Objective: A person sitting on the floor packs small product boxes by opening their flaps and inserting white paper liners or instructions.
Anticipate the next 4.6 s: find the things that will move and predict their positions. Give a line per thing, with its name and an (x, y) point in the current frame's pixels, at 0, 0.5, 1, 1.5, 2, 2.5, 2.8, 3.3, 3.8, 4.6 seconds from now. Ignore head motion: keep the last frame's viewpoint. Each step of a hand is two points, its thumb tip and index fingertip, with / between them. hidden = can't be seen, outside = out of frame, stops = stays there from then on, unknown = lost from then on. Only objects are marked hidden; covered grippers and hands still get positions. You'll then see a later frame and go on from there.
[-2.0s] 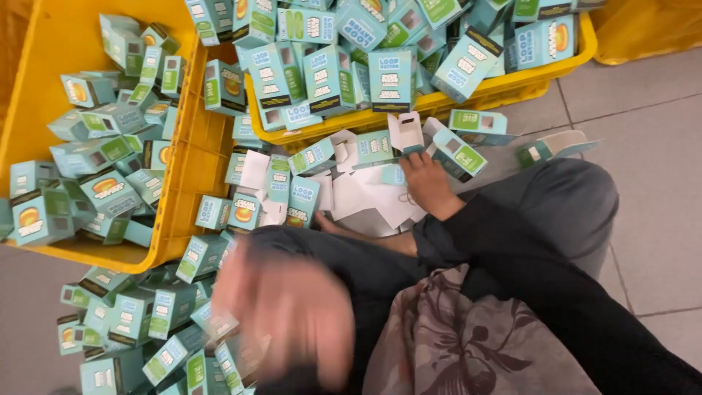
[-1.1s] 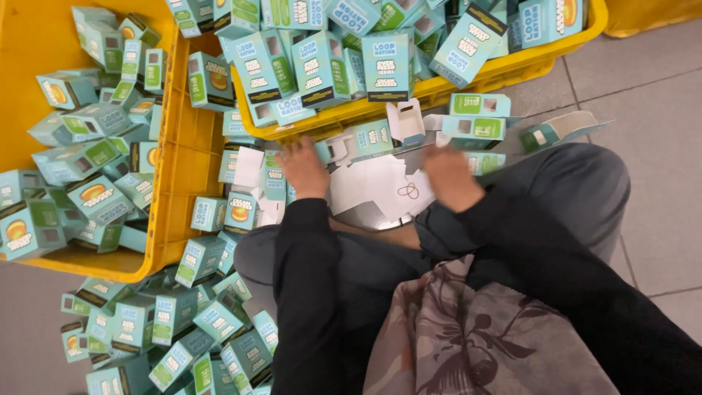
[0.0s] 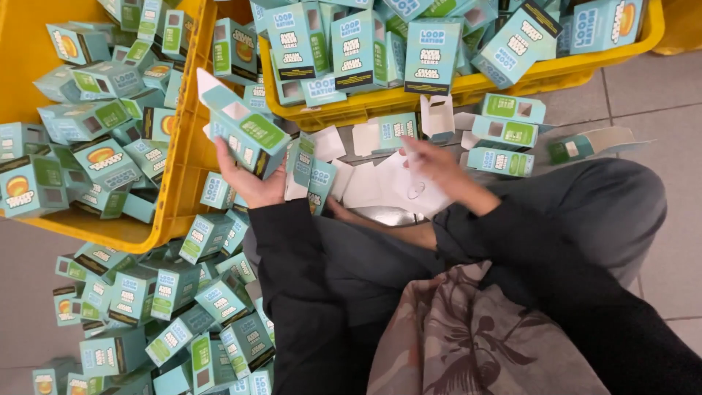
teal product box: (250, 138) (401, 181) (386, 158) (317, 133) (321, 134) (318, 134) (316, 133) (318, 133) (336, 133) (400, 145)
white paper liner: (401, 171) (448, 171) (437, 133) (411, 161) (396, 167) (393, 180) (392, 181) (394, 184) (394, 188) (453, 133)
left hand: (212, 134)/(238, 123) (398, 181)/(403, 152) (376, 148)/(369, 137) (285, 126)/(292, 135) (289, 126)/(295, 134) (289, 121)/(296, 131) (290, 119)/(298, 128) (291, 123)/(299, 127) (328, 132)/(316, 116) (410, 168)/(394, 135)
right hand: (415, 166)/(406, 138) (459, 127)/(427, 133) (435, 137)/(436, 132) (422, 152)/(416, 140) (409, 159)/(415, 158) (405, 174)/(409, 176) (407, 192)/(410, 169) (402, 195)/(407, 175) (404, 188)/(405, 174) (457, 148)/(457, 116)

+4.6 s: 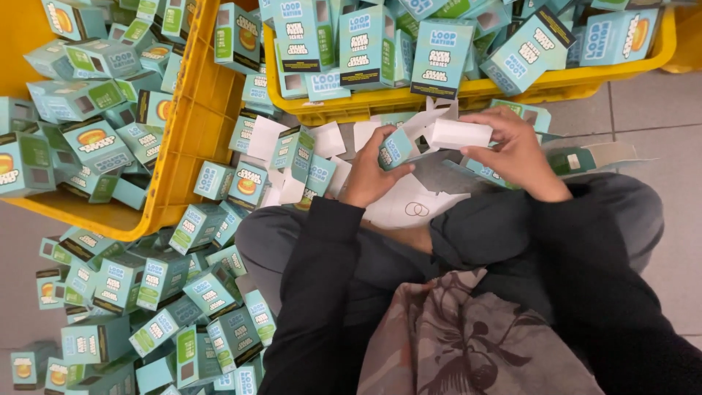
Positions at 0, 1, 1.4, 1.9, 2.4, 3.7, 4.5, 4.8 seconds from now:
teal product box: (404, 144) (438, 156) (429, 156) (425, 150) (428, 167) (431, 158) stops
left hand: (412, 168)/(398, 133) (423, 171)/(436, 146) (421, 171)/(427, 137) (439, 166)/(388, 116) (437, 169)/(416, 140) (450, 186)/(412, 120) (440, 188)/(407, 117) (439, 187)/(398, 116)
right hand: (463, 151)/(465, 117) (437, 157)/(437, 164) (445, 166)/(425, 158) (439, 159)/(452, 113) (441, 156)/(435, 137) (440, 153)/(452, 143) (441, 142)/(434, 126) (446, 139)/(433, 128)

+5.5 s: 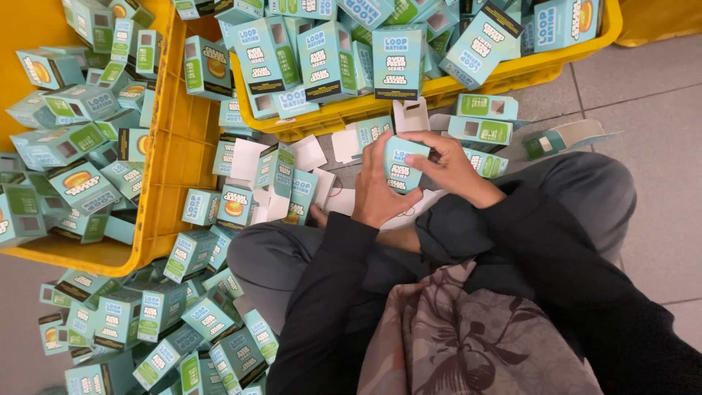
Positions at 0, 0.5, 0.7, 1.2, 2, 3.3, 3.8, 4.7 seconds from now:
teal product box: (404, 165) (400, 165) (396, 163) (397, 171) (412, 177) (406, 213) (408, 219) (405, 245)
left hand: (417, 186)/(389, 127) (417, 185)/(382, 135) (418, 180)/(379, 137) (419, 187)/(384, 150) (442, 209)/(396, 153) (391, 198)/(379, 191) (429, 223)/(396, 194) (402, 227)/(394, 211)
right hand: (406, 158)/(399, 131) (399, 156)/(397, 130) (399, 159)/(401, 138) (400, 163)/(402, 152) (417, 156)/(415, 150) (410, 219)/(406, 185) (418, 209)/(409, 188) (421, 200)/(407, 205)

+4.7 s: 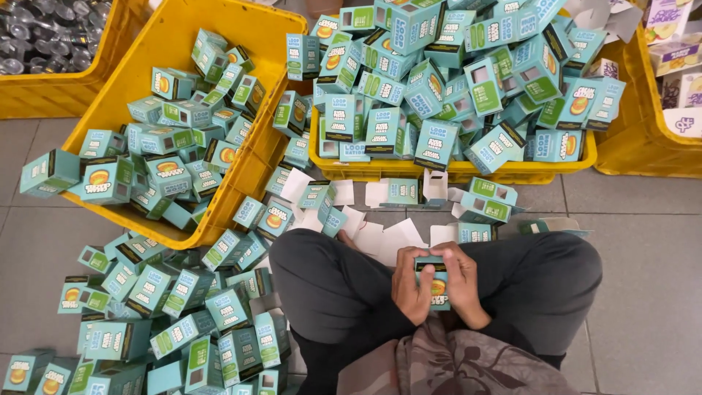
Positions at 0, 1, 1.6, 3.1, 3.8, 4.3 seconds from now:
teal product box: (432, 282) (398, 254) (378, 234) (178, 166) stops
teal product box: (317, 197) (317, 197) (317, 197) (319, 194) (367, 219) (433, 220)
left hand: (431, 267)/(425, 253) (378, 232)/(380, 230) (355, 213)/(370, 216) (335, 202)/(295, 187) (354, 233)/(361, 208) (413, 257)/(389, 205)
right hand: (445, 252)/(431, 255) (410, 282)/(424, 233) (396, 229)/(380, 214) (429, 253)/(426, 241) (422, 260)/(424, 222) (417, 255)/(437, 225)

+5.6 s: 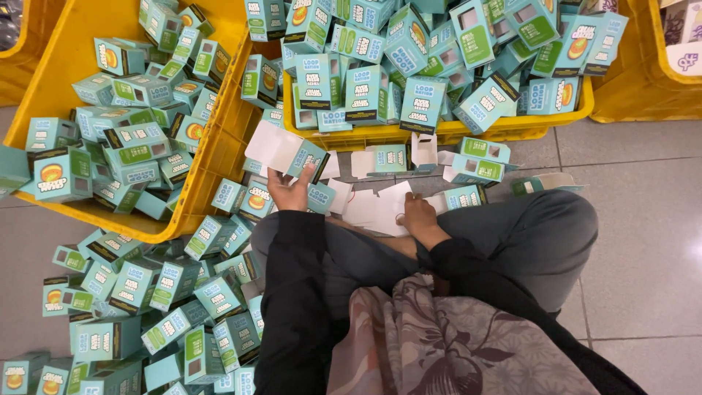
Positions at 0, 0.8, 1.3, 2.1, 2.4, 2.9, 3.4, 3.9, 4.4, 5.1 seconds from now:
teal product box: (299, 157) (304, 160) (309, 159) (309, 158) (331, 170) (370, 195) (406, 210) (414, 216) (367, 190) (343, 181)
white paper liner: (396, 201) (395, 208) (391, 207) (388, 216) (400, 227) (431, 177) (440, 175) (449, 174) (460, 171) (477, 159)
left hand: (311, 166)/(283, 154) (315, 169)/(288, 157) (323, 170)/(296, 159) (325, 171)/(302, 160) (346, 186)/(323, 162) (380, 208)/(368, 179) (410, 224)/(407, 209) (415, 227)/(415, 213) (381, 201)/(366, 176) (364, 190)/(334, 176)
right hand: (400, 220)/(411, 201) (401, 220)/(416, 195) (390, 222)/(405, 186) (398, 234)/(394, 207) (403, 225)/(401, 219) (449, 167)/(446, 163) (433, 190)/(428, 178) (431, 202)/(423, 203) (480, 163)/(469, 158) (509, 150)/(495, 144)

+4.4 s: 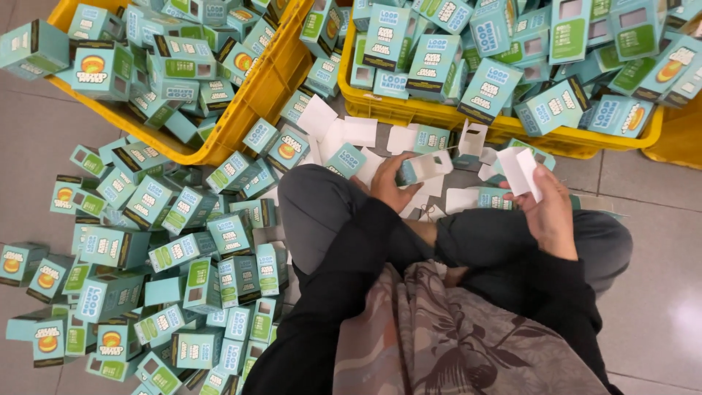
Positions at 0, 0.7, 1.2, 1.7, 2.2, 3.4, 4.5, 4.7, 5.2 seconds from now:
teal product box: (421, 168) (392, 154) (398, 154) (410, 161) (424, 164) (432, 171) (474, 238) (471, 238) (466, 240)
white paper liner: (519, 172) (546, 164) (603, 178) (439, 165) hidden hidden hidden hidden hidden
left hand: (423, 183)/(415, 153) (407, 167)/(381, 145) (408, 169)/(389, 144) (416, 176)/(404, 152) (417, 178)/(415, 158) (434, 188)/(424, 150) (475, 234)/(464, 203) (470, 233)/(460, 204) (471, 234)/(461, 212)
right hand: (541, 169)/(529, 160) (584, 162)/(568, 152) (642, 182)/(639, 178) (449, 161)/(446, 156) (436, 180)/(427, 185) (447, 183)/(436, 163) (497, 228)/(491, 207) (496, 229)/(490, 210) (493, 223)/(485, 219)

